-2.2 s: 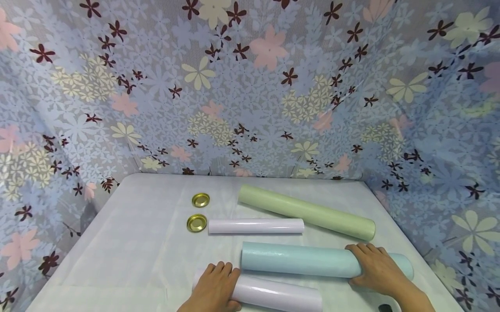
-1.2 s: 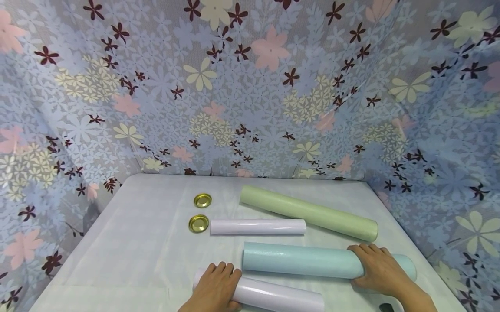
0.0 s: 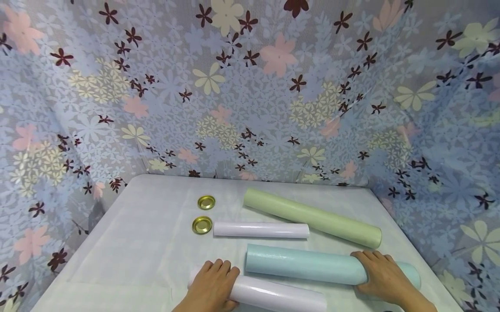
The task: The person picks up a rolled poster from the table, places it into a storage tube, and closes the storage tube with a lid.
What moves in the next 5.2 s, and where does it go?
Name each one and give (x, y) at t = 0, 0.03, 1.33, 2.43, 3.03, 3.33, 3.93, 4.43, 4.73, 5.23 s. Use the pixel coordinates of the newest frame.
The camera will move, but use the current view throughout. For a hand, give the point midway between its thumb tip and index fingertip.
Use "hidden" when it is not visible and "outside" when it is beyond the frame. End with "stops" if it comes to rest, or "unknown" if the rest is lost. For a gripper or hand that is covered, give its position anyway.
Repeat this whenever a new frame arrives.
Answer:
thick pale lavender rolled poster: (257, 292) (257, 292) (242, 282) (227, 270) (217, 263) (212, 262) (201, 258) (192, 253) (184, 250) (175, 245)
light blue storage tube: (334, 268) (334, 268) (338, 264) (347, 254) (351, 249) (353, 247) (356, 242) (361, 241) stops
left hand: (242, 286) (241, 286) (230, 279) (216, 269) (207, 263) (203, 261) (194, 259) (186, 253) (180, 251) (171, 245)
right hand: (357, 271) (357, 271) (359, 268) (369, 258) (372, 253) (375, 251) (377, 248) (381, 246) stops

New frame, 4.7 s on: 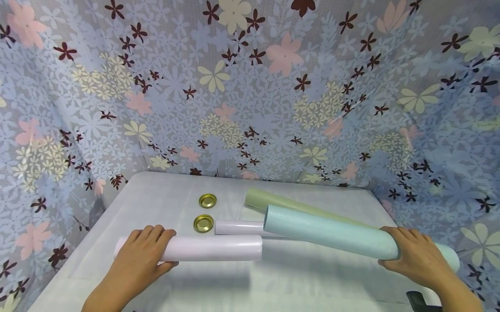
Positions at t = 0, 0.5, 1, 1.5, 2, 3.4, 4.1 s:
thick pale lavender rolled poster: (187, 248) (178, 243) (175, 238) (174, 233) (176, 230) (184, 230) (187, 230)
light blue storage tube: (365, 240) (365, 240) (365, 241) (364, 242) (361, 243) (352, 242) (351, 242)
left hand: (183, 249) (174, 243) (172, 238) (171, 234) (173, 231) (179, 232) (182, 232)
right hand: (384, 246) (384, 247) (386, 247) (383, 247) (381, 247) (375, 245) (373, 244)

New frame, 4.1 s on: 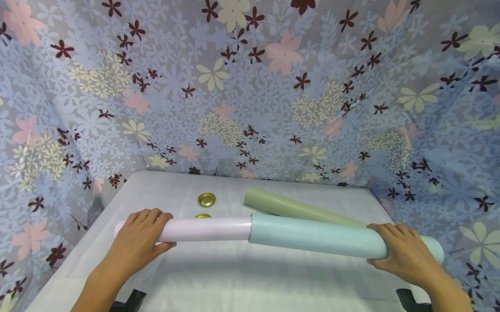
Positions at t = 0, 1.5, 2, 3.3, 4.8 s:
thick pale lavender rolled poster: (186, 230) (200, 230) (211, 230) (218, 232) (218, 232)
light blue storage tube: (350, 241) (341, 239) (334, 238) (321, 236) (319, 236)
left hand: (180, 232) (192, 232) (201, 230) (219, 234) (227, 234)
right hand: (372, 243) (366, 241) (359, 239) (349, 237) (348, 236)

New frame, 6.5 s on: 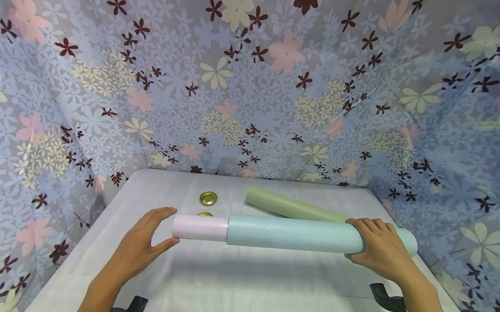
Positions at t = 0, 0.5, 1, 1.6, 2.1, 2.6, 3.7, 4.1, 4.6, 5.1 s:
light blue storage tube: (324, 236) (324, 237) (323, 236) (323, 236) (323, 236) (323, 236) (321, 235) (323, 235) (313, 233) (316, 233)
left hand: (185, 225) (188, 227) (188, 227) (189, 224) (192, 224) (194, 225) (194, 225) (196, 225) (211, 229) (212, 229)

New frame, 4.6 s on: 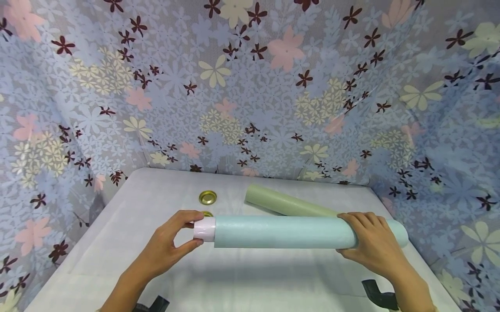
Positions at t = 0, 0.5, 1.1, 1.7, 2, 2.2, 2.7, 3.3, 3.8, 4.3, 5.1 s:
thick pale lavender rolled poster: (206, 229) (209, 229) (214, 228) (217, 228) (218, 229) (218, 230) hidden hidden hidden hidden hidden
light blue storage tube: (312, 232) (316, 232) (318, 233) (319, 234) (319, 234) (319, 235) (316, 234) (318, 236) (320, 236) (331, 238) (335, 240)
left hand: (210, 229) (211, 230) (218, 227) (223, 228) (222, 229) (221, 229) (227, 229) (230, 231) (228, 228) (223, 217) (220, 214)
right hand: (344, 232) (347, 233) (348, 234) (349, 234) (350, 235) (350, 236) (348, 235) (349, 237) (351, 238) (360, 241) (366, 244)

